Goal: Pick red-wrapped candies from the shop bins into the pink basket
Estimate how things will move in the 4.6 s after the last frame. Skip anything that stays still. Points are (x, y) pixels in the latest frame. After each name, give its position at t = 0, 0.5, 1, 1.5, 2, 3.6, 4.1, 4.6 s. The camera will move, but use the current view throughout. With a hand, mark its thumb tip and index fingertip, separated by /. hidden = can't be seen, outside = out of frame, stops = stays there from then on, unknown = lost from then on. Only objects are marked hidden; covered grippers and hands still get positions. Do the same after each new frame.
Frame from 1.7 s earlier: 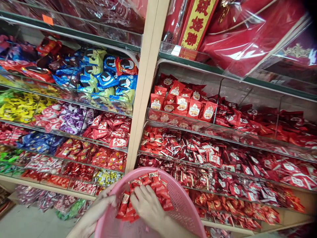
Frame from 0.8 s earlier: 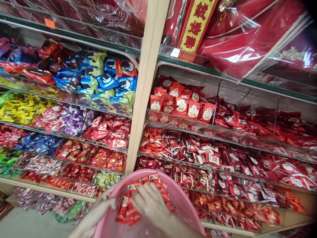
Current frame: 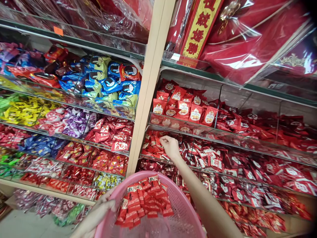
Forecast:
pink plastic basket: (150, 218) (150, 218) (152, 221) (153, 223) (153, 224) (148, 216) (150, 219) (152, 223)
red-wrapped candy: (159, 141) (161, 160) (159, 183) (159, 184) hidden hidden hidden hidden
red-wrapped candy: hidden hidden hidden hidden hidden (152, 139) (160, 169) (165, 179)
right hand: (161, 140)/(159, 141) (170, 158)/(170, 163) (165, 197)/(160, 197) (154, 194)/(153, 197) (147, 194)/(146, 196) (156, 138)/(154, 140) (173, 180)/(166, 173) (180, 188)/(177, 184)

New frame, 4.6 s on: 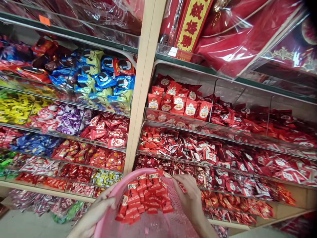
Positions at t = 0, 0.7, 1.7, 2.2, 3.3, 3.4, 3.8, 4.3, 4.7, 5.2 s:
pink plastic basket: (149, 215) (151, 218) (150, 218) (150, 219) (147, 220) stops
right hand: (176, 181)/(172, 177) (170, 176)/(175, 182) (171, 204)/(163, 182) (176, 198)/(176, 202) (177, 209)/(173, 210) (179, 208)/(175, 210) (163, 215)/(160, 220) (155, 220)/(152, 224) (152, 187)/(149, 188) (150, 185)/(148, 185)

